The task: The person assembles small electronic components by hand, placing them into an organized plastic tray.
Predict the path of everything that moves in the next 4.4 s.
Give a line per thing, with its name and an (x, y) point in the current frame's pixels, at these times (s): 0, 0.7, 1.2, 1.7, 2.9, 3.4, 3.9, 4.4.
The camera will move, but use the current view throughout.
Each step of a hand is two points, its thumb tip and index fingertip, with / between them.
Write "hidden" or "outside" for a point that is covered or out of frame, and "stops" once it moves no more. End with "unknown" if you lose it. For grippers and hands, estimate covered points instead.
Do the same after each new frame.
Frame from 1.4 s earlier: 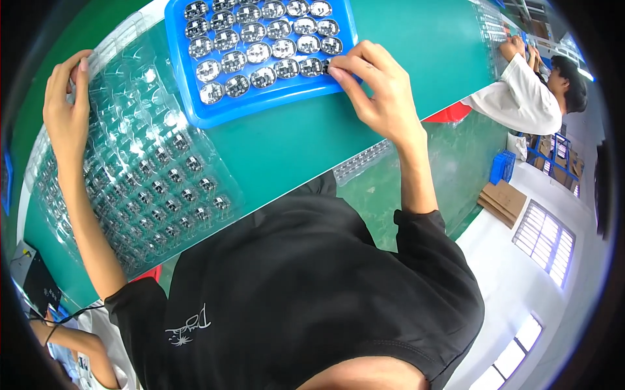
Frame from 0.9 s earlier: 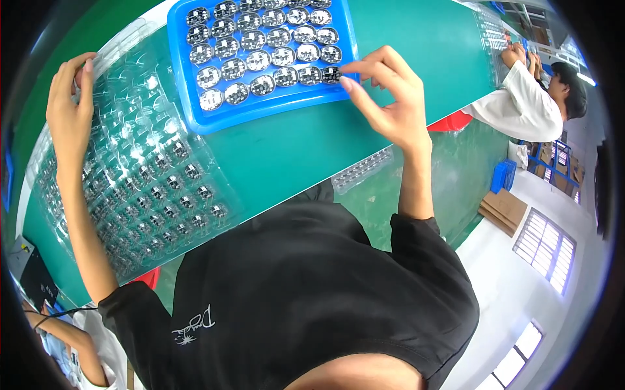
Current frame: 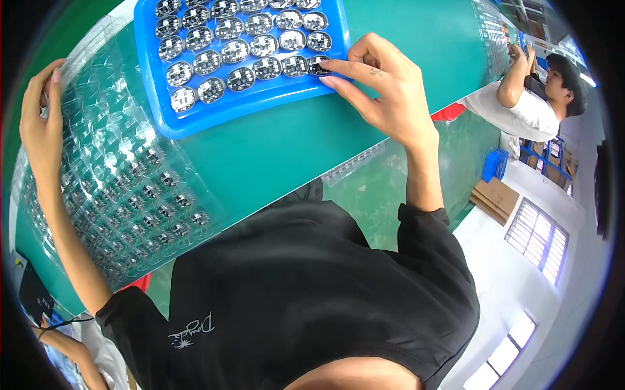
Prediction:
blue plastic tray of round components: (242, 44) (242, 44) (242, 44) (252, 34) outside outside (50, 56) (50, 56)
clear plastic blister tray: (115, 171) (115, 171) (115, 171) (115, 171) (115, 171) (103, 187) (103, 170) (103, 177)
small round electronic component: (318, 65) (324, 65) (324, 65) (328, 62) outside outside hidden hidden
left hand: (56, 75)/(59, 62) (53, 80)/(55, 67) (54, 78)/(58, 65) (124, 17)/outside unknown
right hand: (335, 82)/(329, 62) (350, 75)/(349, 58) (347, 81)/(373, 19) (301, 95)/(363, 7) outside outside outside outside

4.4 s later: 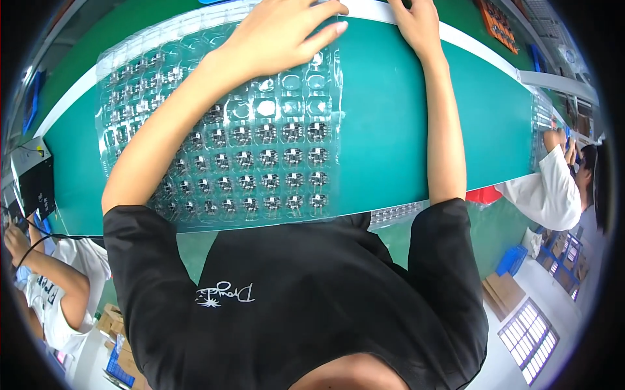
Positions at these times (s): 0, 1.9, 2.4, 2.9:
right hand: outside (380, 7)/(383, 4) (376, 5)/outside (438, 23)/(444, 42)

